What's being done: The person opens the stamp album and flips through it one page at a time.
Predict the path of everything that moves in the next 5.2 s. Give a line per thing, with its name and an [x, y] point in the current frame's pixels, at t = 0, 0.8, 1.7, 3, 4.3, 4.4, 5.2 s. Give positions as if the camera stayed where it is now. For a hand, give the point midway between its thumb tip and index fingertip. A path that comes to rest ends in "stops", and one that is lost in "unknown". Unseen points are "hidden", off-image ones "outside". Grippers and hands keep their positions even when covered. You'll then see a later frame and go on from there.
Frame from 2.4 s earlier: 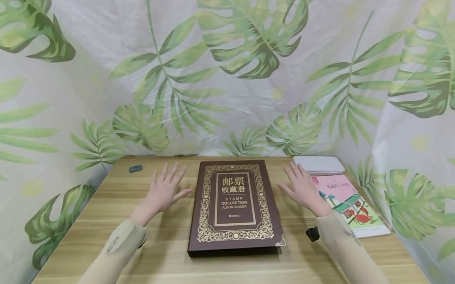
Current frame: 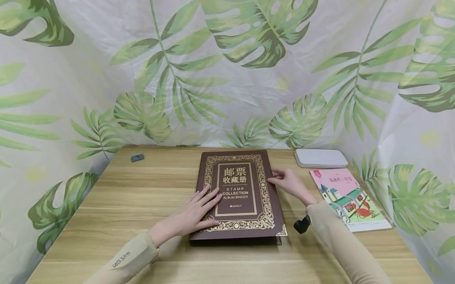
brown stamp album binder: [237, 194] [235, 191] [230, 190] [228, 196] [212, 196] [209, 196] [200, 198]
left hand: [212, 207] [210, 205] [203, 199] [199, 144] [157, 143] [149, 144] [104, 170]
right hand: [261, 173] [259, 165] [248, 147] [208, 136] [233, 160] [237, 163] [250, 173]

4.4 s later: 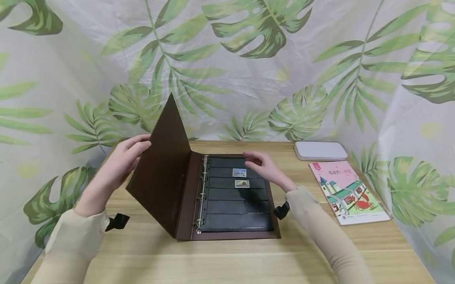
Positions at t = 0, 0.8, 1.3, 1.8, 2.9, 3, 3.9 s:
brown stamp album binder: [208, 191] [198, 193] [203, 195] [204, 198] stops
left hand: [145, 139] [98, 166] [95, 178] unknown
right hand: [236, 158] [249, 167] [254, 169] [261, 171] [260, 172] [260, 172] [264, 170]

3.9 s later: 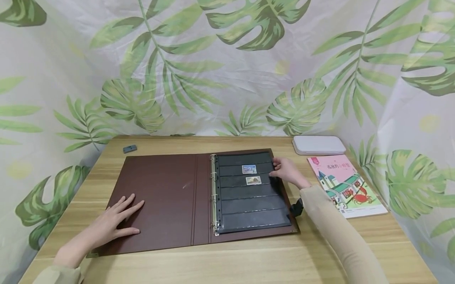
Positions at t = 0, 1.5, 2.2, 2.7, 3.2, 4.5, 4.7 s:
left hand: [136, 214] [136, 214] [136, 214] [133, 213] [132, 208] [170, 148] [178, 149]
right hand: [262, 166] [262, 156] [256, 155] [243, 145] [230, 146] [202, 174] [200, 175]

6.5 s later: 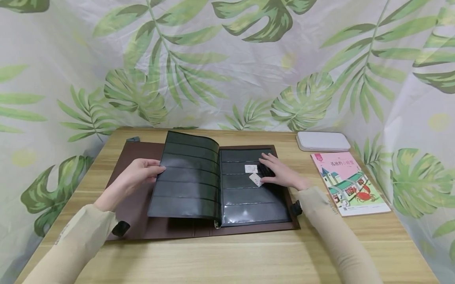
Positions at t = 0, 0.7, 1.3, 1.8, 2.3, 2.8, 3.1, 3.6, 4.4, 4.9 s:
left hand: [156, 165] [154, 170] [153, 174] [140, 181] [140, 181] [146, 179] [154, 183] [160, 190] [160, 190] unknown

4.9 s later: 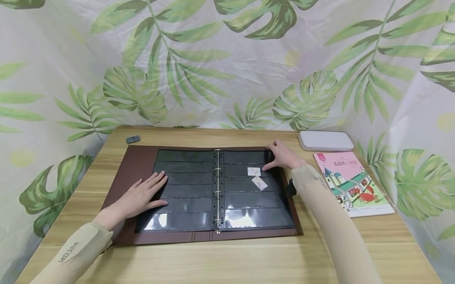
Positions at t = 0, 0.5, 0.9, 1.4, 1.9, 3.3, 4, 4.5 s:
right hand: [257, 159] [258, 160] [260, 149] [269, 156] [266, 149] [205, 171] [193, 179] [207, 175]

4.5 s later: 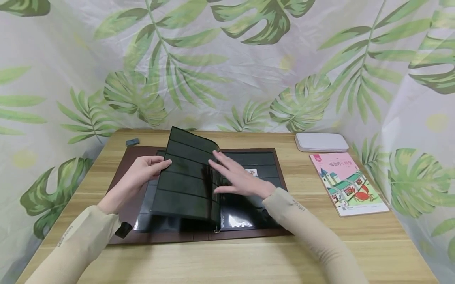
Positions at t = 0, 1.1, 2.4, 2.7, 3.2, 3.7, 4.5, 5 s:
left hand: [163, 160] [156, 173] [142, 182] [141, 185] [144, 183] [151, 184] [159, 191] [159, 191]
right hand: [206, 175] [254, 171] [255, 172] [255, 172] [255, 172] [255, 172] [256, 162] [255, 161]

